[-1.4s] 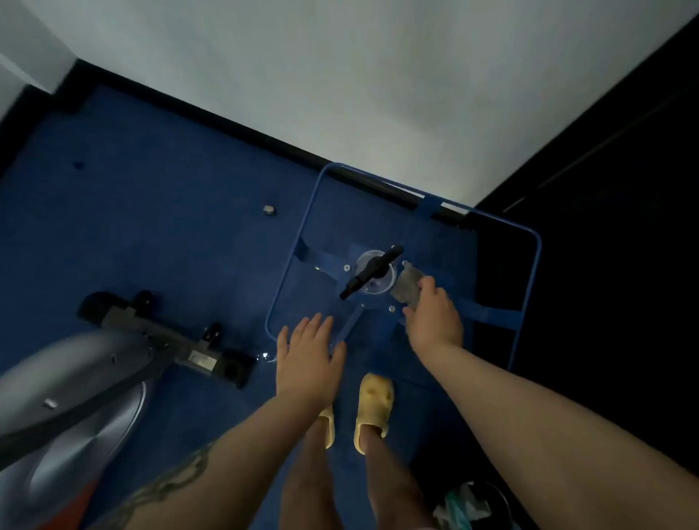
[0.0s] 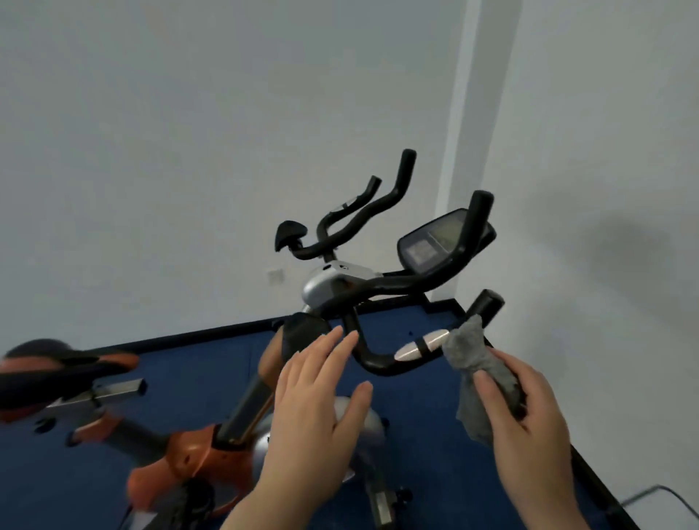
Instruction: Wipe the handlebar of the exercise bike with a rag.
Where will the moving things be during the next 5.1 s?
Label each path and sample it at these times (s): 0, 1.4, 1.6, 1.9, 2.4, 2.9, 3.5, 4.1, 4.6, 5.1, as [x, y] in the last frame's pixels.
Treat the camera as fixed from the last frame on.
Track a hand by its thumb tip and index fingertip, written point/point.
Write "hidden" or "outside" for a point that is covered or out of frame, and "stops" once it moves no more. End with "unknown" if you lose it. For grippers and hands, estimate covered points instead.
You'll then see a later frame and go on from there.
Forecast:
grey rag: [478, 377] [286, 344] [279, 327] [274, 358] [302, 315] [310, 365] [330, 323] [344, 316] [343, 317] [437, 325]
left hand: [369, 383]/[359, 326] [261, 331]/[276, 316] [247, 326]/[267, 314] [268, 323]/[284, 307] [266, 314]/[285, 306] [262, 313]/[278, 305] [305, 317]/[317, 296] [312, 308]/[320, 303] [309, 309]/[320, 305] [359, 316]/[369, 308]
right hand: [480, 378]/[481, 352] [276, 343]/[289, 347] [273, 323]/[279, 318] [263, 352]/[277, 354] [294, 307]/[301, 301] [315, 338]/[316, 360] [326, 316]/[332, 307] [334, 307]/[336, 316] [333, 317]/[342, 310] [450, 320]/[444, 313]

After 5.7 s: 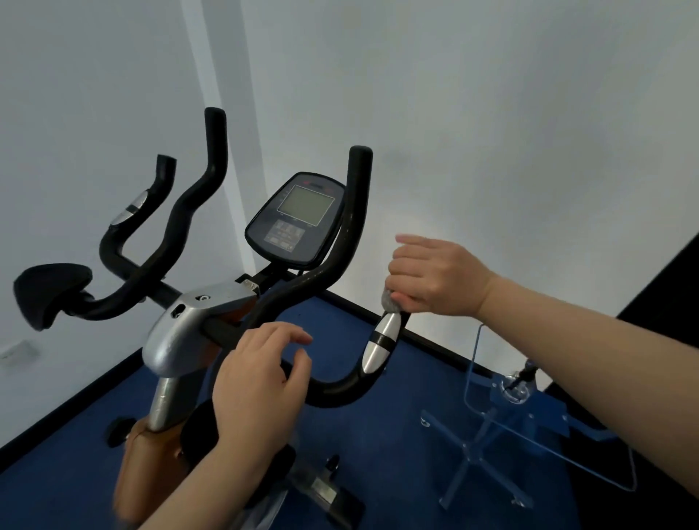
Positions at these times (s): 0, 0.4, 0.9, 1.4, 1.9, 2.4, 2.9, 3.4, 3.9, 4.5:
grey rag: [392, 301] [419, 262] [320, 380] [279, 370] [298, 380] [216, 376] [253, 317] [310, 282] [341, 237] [355, 239]
left hand: [299, 353]/[308, 343] [301, 350]/[309, 342] [272, 347]/[285, 334] [195, 380]/[203, 357] [200, 375]/[210, 363] [193, 385]/[188, 374] [204, 380]/[204, 367] [265, 315]/[261, 289] [292, 294]/[290, 273] [294, 294]/[291, 272]
right hand: [388, 277]/[399, 281] [442, 240]/[423, 246] [329, 399]/[313, 358] [270, 379]/[271, 366] [280, 386]/[264, 356] [232, 369]/[212, 368] [266, 314]/[248, 315] [325, 280]/[306, 273] [356, 240]/[338, 232] [344, 219]/[326, 212]

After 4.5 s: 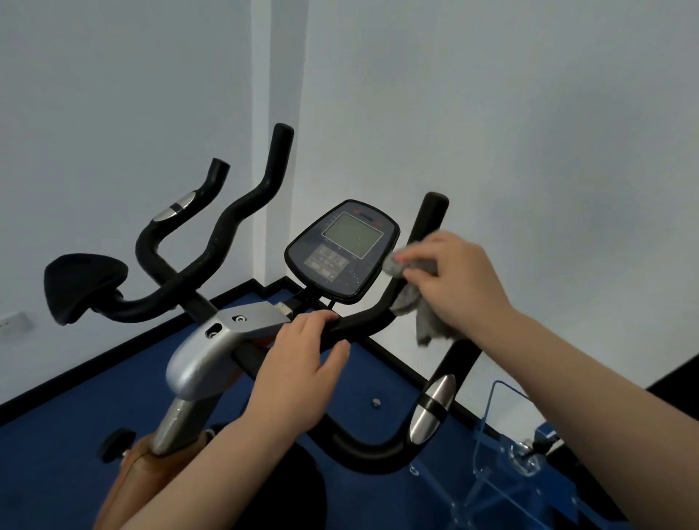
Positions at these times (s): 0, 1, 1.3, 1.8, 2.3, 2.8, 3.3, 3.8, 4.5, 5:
grey rag: [417, 288] [489, 245] [408, 288] [399, 290] [365, 322] [325, 333] [320, 361] [260, 345] [238, 357] [251, 332]
left hand: [346, 337]/[343, 311] [348, 335]/[343, 308] [350, 333]/[343, 309] [343, 336]/[340, 312] [267, 389]/[271, 367] [235, 417]/[252, 404] [236, 415]/[249, 403] [233, 420]/[247, 406] [233, 424]/[248, 407] [227, 431]/[247, 421]
right hand: [409, 266]/[392, 254] [465, 201]/[457, 199] [420, 263]/[419, 259] [400, 263]/[389, 267] [360, 319]/[355, 301] [323, 326]/[315, 316] [294, 338]/[278, 327] [245, 351]/[234, 342] [226, 371]/[225, 357] [240, 338]/[234, 321]

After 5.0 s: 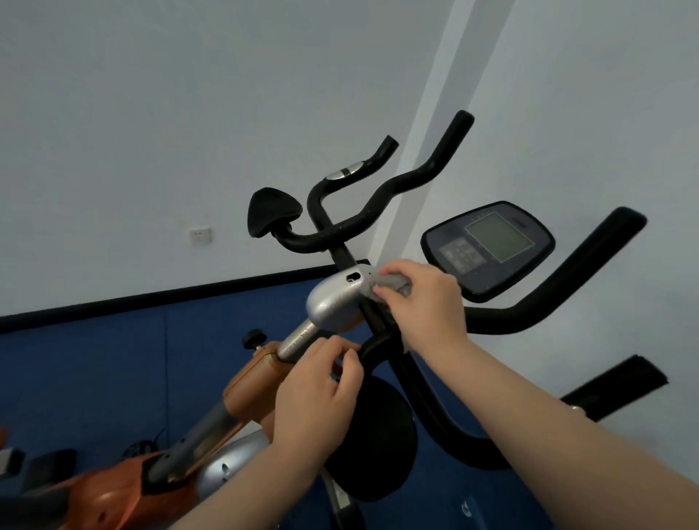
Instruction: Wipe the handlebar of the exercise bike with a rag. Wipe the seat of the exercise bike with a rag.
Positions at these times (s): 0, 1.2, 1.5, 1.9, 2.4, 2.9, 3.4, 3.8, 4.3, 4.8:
grey rag: [387, 286] [204, 475] outside hidden hidden hidden outside outside outside outside
left hand: [352, 353]/[365, 356] outside outside unknown
right hand: [377, 288]/[376, 272] [188, 496]/[168, 456] outside unknown

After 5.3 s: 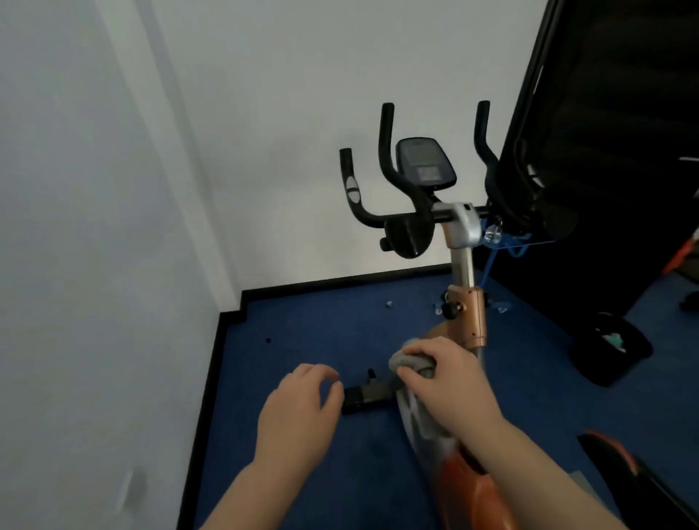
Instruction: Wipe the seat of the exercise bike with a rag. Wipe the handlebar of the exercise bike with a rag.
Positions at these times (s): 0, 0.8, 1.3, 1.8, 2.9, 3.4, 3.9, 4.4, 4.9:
grey rag: [411, 364] [397, 223] [401, 235] [417, 203] [422, 216] [408, 217] [400, 229] [433, 214] [436, 211]
left hand: [339, 377]/[341, 371] [367, 227]/[375, 225] [385, 215]/[397, 221] [395, 212]/[407, 219] [393, 215]/[400, 231] [392, 214]/[402, 229] [390, 211]/[401, 208] [414, 206]/[415, 202] [412, 205]/[412, 202]
right hand: [400, 366]/[397, 357] [391, 232]/[391, 222] [399, 243]/[396, 229] [415, 223]/[407, 211] [422, 223]/[426, 203] [400, 226]/[401, 213] [396, 229]/[391, 218] [427, 225]/[428, 213] [428, 218]/[428, 212]

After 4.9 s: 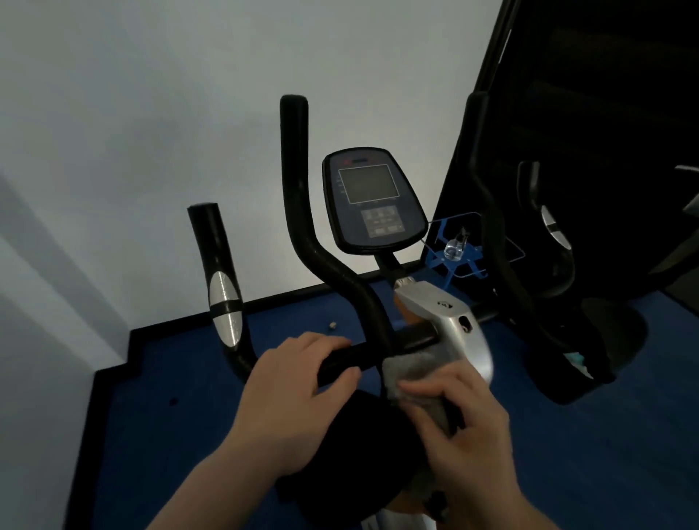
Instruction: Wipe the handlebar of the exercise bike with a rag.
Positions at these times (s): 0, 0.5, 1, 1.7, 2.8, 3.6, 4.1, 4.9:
grey rag: [415, 382] [409, 383] [386, 311] [314, 213] [297, 105] [318, 213] [268, 214] [401, 363]
left hand: [360, 364]/[359, 333] [358, 362]/[362, 333] [316, 331]/[324, 310] [240, 227]/[226, 195] [238, 232]/[225, 194] [238, 232]/[224, 195] [237, 231]/[223, 192] [349, 355]/[349, 318]
right hand: [399, 399]/[399, 386] [398, 406]/[396, 391] [379, 322]/[375, 310] [307, 202]/[299, 193] [287, 96]/[267, 64] [318, 188]/[317, 169] [281, 222]/[266, 226] [406, 372]/[385, 347]

